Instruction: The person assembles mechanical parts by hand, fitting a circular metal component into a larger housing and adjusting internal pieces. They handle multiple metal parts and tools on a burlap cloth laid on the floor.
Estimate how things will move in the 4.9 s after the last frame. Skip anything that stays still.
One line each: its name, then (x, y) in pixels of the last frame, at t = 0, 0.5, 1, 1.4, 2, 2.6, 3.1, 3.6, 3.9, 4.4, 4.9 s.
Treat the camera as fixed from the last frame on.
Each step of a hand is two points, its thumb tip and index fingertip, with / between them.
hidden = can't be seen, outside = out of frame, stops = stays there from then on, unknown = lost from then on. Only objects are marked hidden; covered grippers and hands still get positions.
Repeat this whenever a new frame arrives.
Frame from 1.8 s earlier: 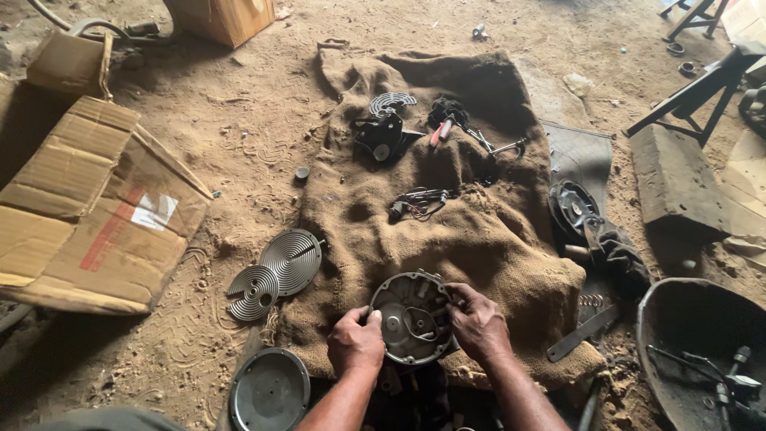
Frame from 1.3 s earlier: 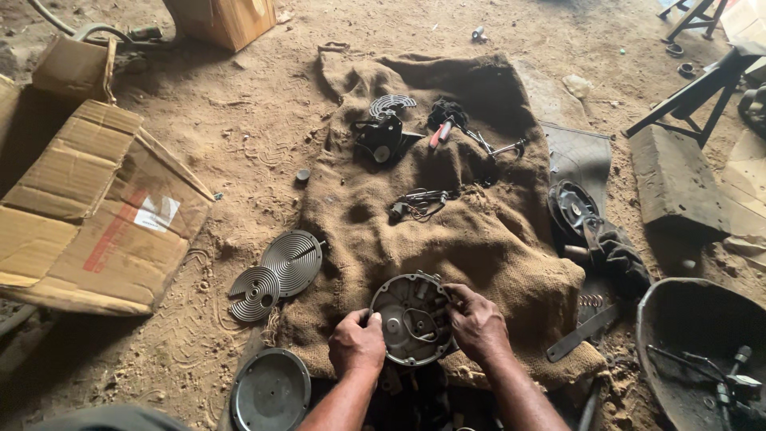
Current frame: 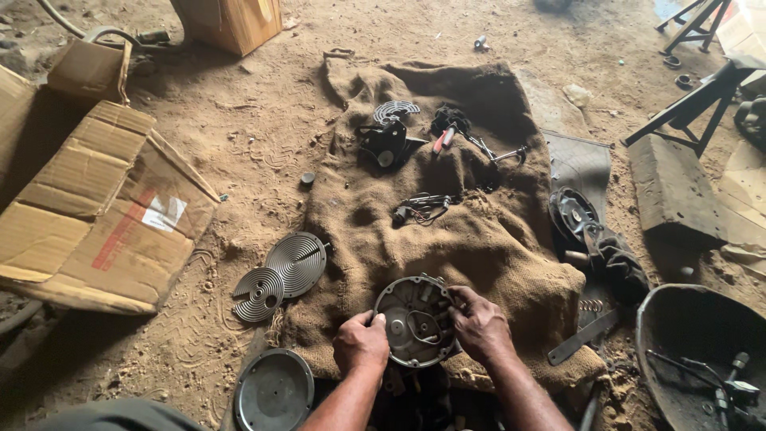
left hand: (382, 315)/(373, 313) (381, 313)/(373, 312) (382, 315)/(375, 314) (381, 314)/(374, 313) (382, 316)/(373, 316) (383, 315)/(372, 320) (387, 306)/(385, 321) (387, 305)/(388, 324) (386, 305)/(389, 327) (386, 302)/(390, 328) (378, 299)/(387, 327)
right hand: (453, 310)/(451, 288) (442, 329)/(436, 315) (433, 335)/(425, 324) (425, 332)/(428, 324) (420, 331)/(421, 330) (417, 320)/(430, 318) (420, 309)/(435, 305) (415, 307)/(433, 299) (414, 307)/(433, 299) (415, 304)/(436, 295) (447, 289)/(456, 295)

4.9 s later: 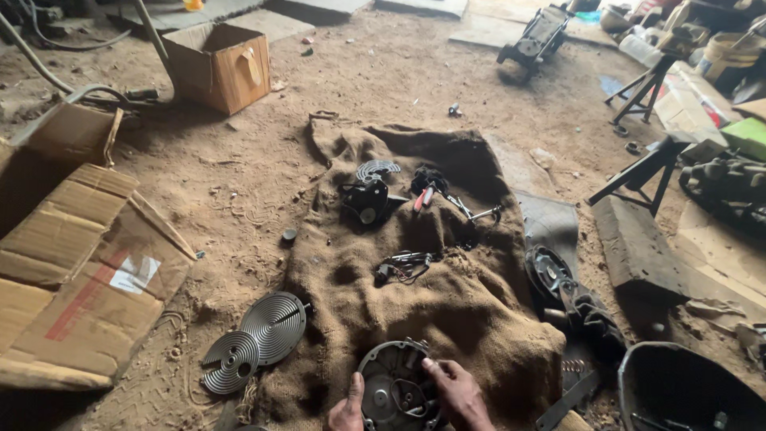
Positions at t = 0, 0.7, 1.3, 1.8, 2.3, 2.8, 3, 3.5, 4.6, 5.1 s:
round metal housing: (399, 384) (442, 348) (450, 364) (450, 364) (450, 364) (450, 364) (450, 364) (450, 364) hidden hidden
black switch with cable: (383, 273) (383, 273) (383, 273) (369, 292) (355, 311) (334, 274) stops
metal probe with coiled wire: (407, 262) (407, 262) (407, 262) (407, 262) (382, 298) (360, 256) stops
bunch of small screws: hidden hidden hidden hidden (461, 251) (461, 251) (461, 251) (461, 251) (483, 244) (478, 245)
left hand: (358, 372)/(367, 404) (398, 330)/(398, 362) (389, 287)/(379, 306) (389, 268)/(389, 228) (363, 285)/(371, 285) (343, 226)/(338, 224) (357, 228)/(352, 215) (423, 271)/(415, 257) stops
right hand: (429, 361)/(439, 366) (475, 330)/(480, 334) (485, 284)/(491, 292) (446, 244)/(442, 225) (430, 279)/(438, 274) (457, 215)/(458, 203) (444, 257)/(436, 246) (463, 241)/(461, 240) (487, 230)/(487, 224) (488, 221)/(473, 224)

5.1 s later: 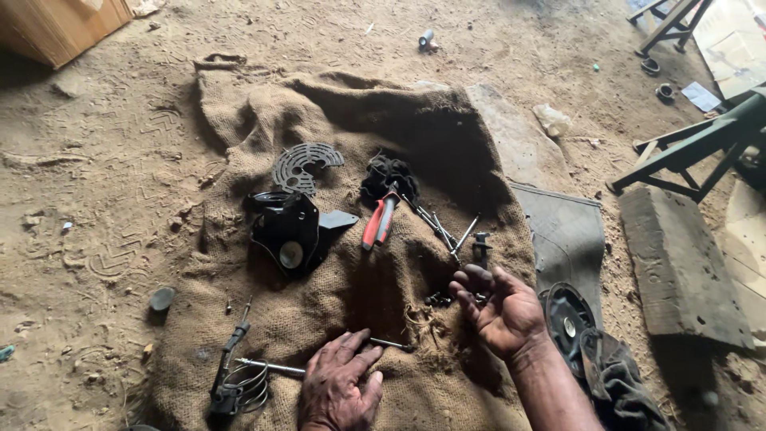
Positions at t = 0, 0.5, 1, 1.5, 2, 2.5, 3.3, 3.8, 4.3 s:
red-handled pliers: (381, 219) (381, 219) (381, 219) (381, 219) (381, 219) (381, 219) (381, 201) (429, 194) (427, 215)
bunch of small screws: (476, 291) (442, 298) (478, 294) (476, 295) (471, 296) (448, 289) stops
black C-shaped ring: (270, 201) (270, 201) (270, 201) (270, 201) (270, 201) (270, 201) (270, 201) (270, 201) (236, 222)
right hand: (500, 270)/(473, 272) (443, 298)/(437, 298) (498, 289)/(472, 276) (501, 290)/(469, 273) (491, 283)/(469, 276) (431, 300)/(444, 280) (379, 207)/(387, 199) (445, 192)/(450, 187) (295, 265)/(265, 226)

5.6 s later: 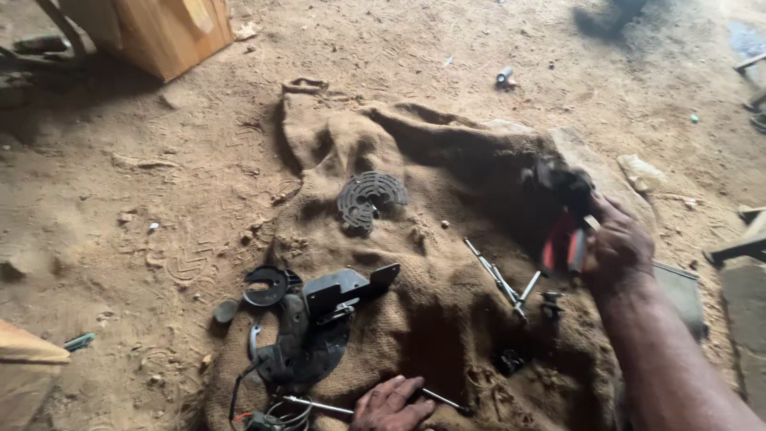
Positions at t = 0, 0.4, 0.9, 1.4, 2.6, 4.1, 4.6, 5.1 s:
red-handled pliers: (565, 243) (390, 243) stops
dark crumpled rag: (560, 186) (354, 216) stops
bunch of small screws: (511, 359) (511, 359) (511, 359) (511, 359) (515, 348) (545, 342) (521, 352) (516, 360)
left hand: (429, 424)/(426, 410) (424, 430)/(424, 399) (430, 422)/(431, 389) stops
right hand: (590, 191)/(573, 182) (492, 228)/(494, 217) (516, 404)/(510, 361) (516, 416)/(513, 382) (520, 353)/(523, 328) (539, 340)/(529, 338) (525, 357)/(516, 345) (515, 362)/(513, 358)

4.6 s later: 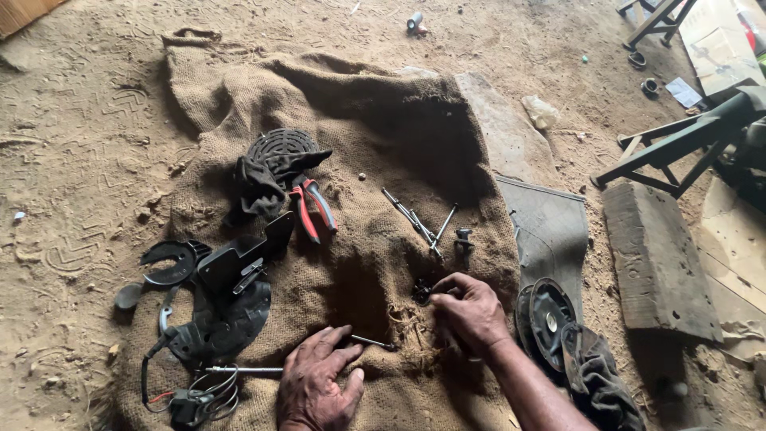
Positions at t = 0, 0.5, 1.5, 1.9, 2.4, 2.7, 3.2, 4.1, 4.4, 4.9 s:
black metal mounting bracket: (227, 293) (227, 293) (227, 293) (227, 293) (227, 293) (227, 293) (227, 293) (227, 293) (219, 295) (167, 260)
black switch with cable: (188, 407) (188, 407) (188, 407) (188, 407) (188, 407) (188, 407) (188, 407) outside outside outside
metal probe with coiled wire: (237, 371) (237, 371) (237, 371) (237, 371) (237, 371) (237, 371) (237, 371) outside outside outside
bunch of small screws: (426, 293) (421, 302) (424, 301) (417, 307) (421, 348) stops
left hand: (359, 376)/(359, 346) (357, 374)/(357, 345) (357, 375)/(356, 347) (354, 390)/(354, 357) outside/(295, 387) outside outside/(72, 414) outside (193, 360)/(189, 354) (101, 201)/(141, 193)
right hand: (442, 299)/(434, 290) (434, 305)/(433, 302) (435, 301)/(443, 285) (424, 316)/(424, 291) (414, 361)/(412, 325) (379, 425)/(387, 389) outside outside outside outside

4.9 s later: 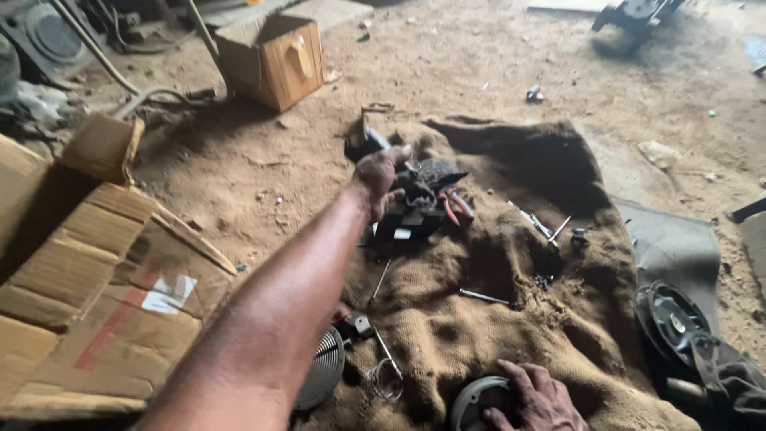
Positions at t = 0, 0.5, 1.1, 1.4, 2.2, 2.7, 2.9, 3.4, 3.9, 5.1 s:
round metal housing: (494, 412) (496, 414) (507, 430) outside (511, 419) (478, 422) (475, 409) (501, 419) (501, 427) (497, 420)
black metal mounting bracket: (395, 204) (394, 243) (402, 272) stops
black switch with cable: (358, 324) (358, 324) (346, 323) (350, 337) (307, 309) stops
left hand: (402, 150)/(406, 155) (385, 190)/(390, 204) (332, 334)/(327, 325) (340, 342)/(336, 309) (485, 416)/(462, 400) (468, 397)/(459, 382) (465, 385)/(455, 371) (482, 388)/(473, 377) (480, 407)/(473, 378) outside
right hand: (489, 416)/(502, 359) (491, 422)/(504, 364) (487, 413)/(503, 362) (499, 417)/(518, 362) outside outside/(537, 384) outside/(543, 387) outside outside outside

